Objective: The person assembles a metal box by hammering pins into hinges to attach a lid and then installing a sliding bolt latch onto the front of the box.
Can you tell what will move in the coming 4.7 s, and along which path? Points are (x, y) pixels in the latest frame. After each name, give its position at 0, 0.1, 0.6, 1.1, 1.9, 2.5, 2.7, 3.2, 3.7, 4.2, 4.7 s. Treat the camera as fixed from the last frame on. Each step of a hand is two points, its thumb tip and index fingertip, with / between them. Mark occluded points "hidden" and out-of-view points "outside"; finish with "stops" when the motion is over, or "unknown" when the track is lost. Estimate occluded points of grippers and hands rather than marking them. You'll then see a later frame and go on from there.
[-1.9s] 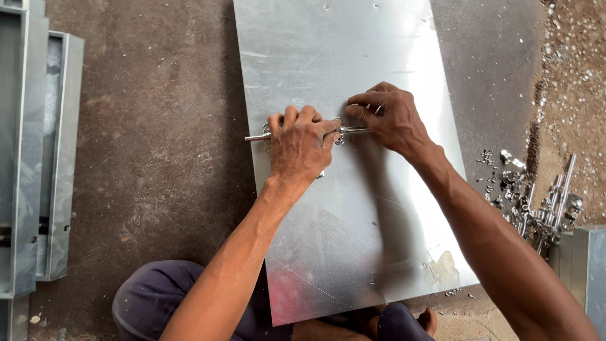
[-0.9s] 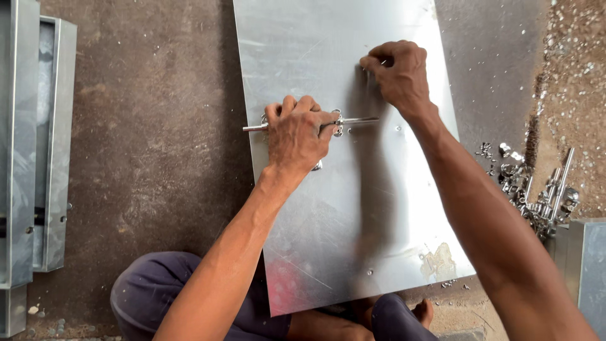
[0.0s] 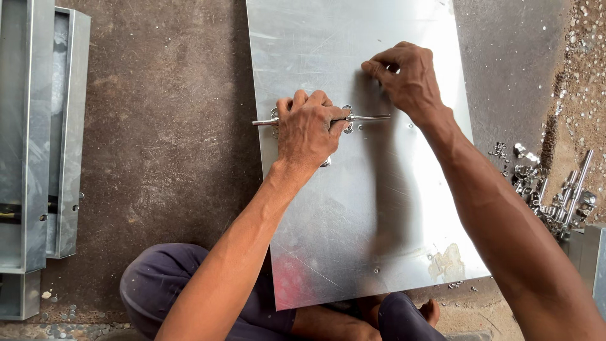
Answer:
galvanized metal lid panel: (365, 128) (365, 128) (365, 128) (365, 128) (369, 152) outside (531, 137) (374, 136) (356, 119) hidden hidden
steel sliding bolt latch: (321, 119) (320, 120) (317, 117) (318, 117) (334, 117) (375, 175) (389, 193) (421, 238) (398, 235) hidden hidden
wooden-handled hammer: hidden hidden hidden hidden hidden hidden (478, 262) (478, 262) (478, 262) (478, 262) (495, 247)
small iron anvil block: hidden hidden hidden hidden hidden (336, 215) hidden hidden hidden (351, 197) hidden
left hand: (348, 125)/(348, 117) (347, 125)/(347, 117) (344, 123)/(344, 112) (344, 123)/(343, 113) (311, 211)/(302, 143) outside (513, 277)/(546, 266) (339, 262)/(349, 252) unknown
right hand: (370, 66)/(372, 64) (369, 62)/(372, 60) (374, 113)/(373, 113) (354, 122)/(352, 125) (381, 124)/(375, 107) (426, 192)/(425, 164) (382, 201)/(385, 173) (368, 216)/(380, 180) (355, 221)/(379, 178) (340, 220)/(365, 175) (398, 209)/(411, 191)

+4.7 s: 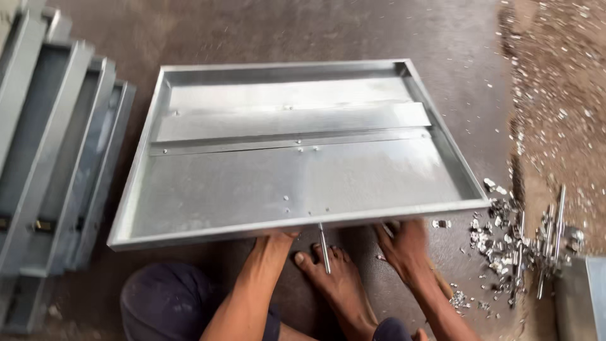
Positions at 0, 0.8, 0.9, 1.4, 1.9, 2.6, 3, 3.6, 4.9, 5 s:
wooden-handled hammer: (421, 260) (395, 246) (386, 222) (361, 168) (355, 158) (383, 169) (390, 163) (407, 164) (344, 178) (351, 177)
right hand: (361, 243)/(372, 226) (431, 293)/(435, 287) (418, 273)/(422, 267) (373, 222)/(372, 242) (379, 214)/(377, 234) (399, 226)/(398, 242) (391, 222)/(406, 216) (399, 219)/(414, 210) (375, 236)/(370, 245) (368, 234)/(364, 247)

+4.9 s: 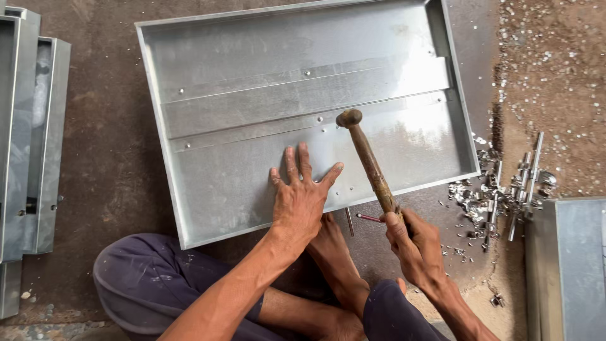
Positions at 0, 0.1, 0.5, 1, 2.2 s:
wooden-handled hammer: (371, 167) (380, 165) (365, 157) (440, 177) (365, 165)
right hand: (394, 218)/(387, 225) (388, 217)/(382, 227) (383, 201)/(384, 223) (416, 226)/(398, 234) (392, 216)/(387, 222)

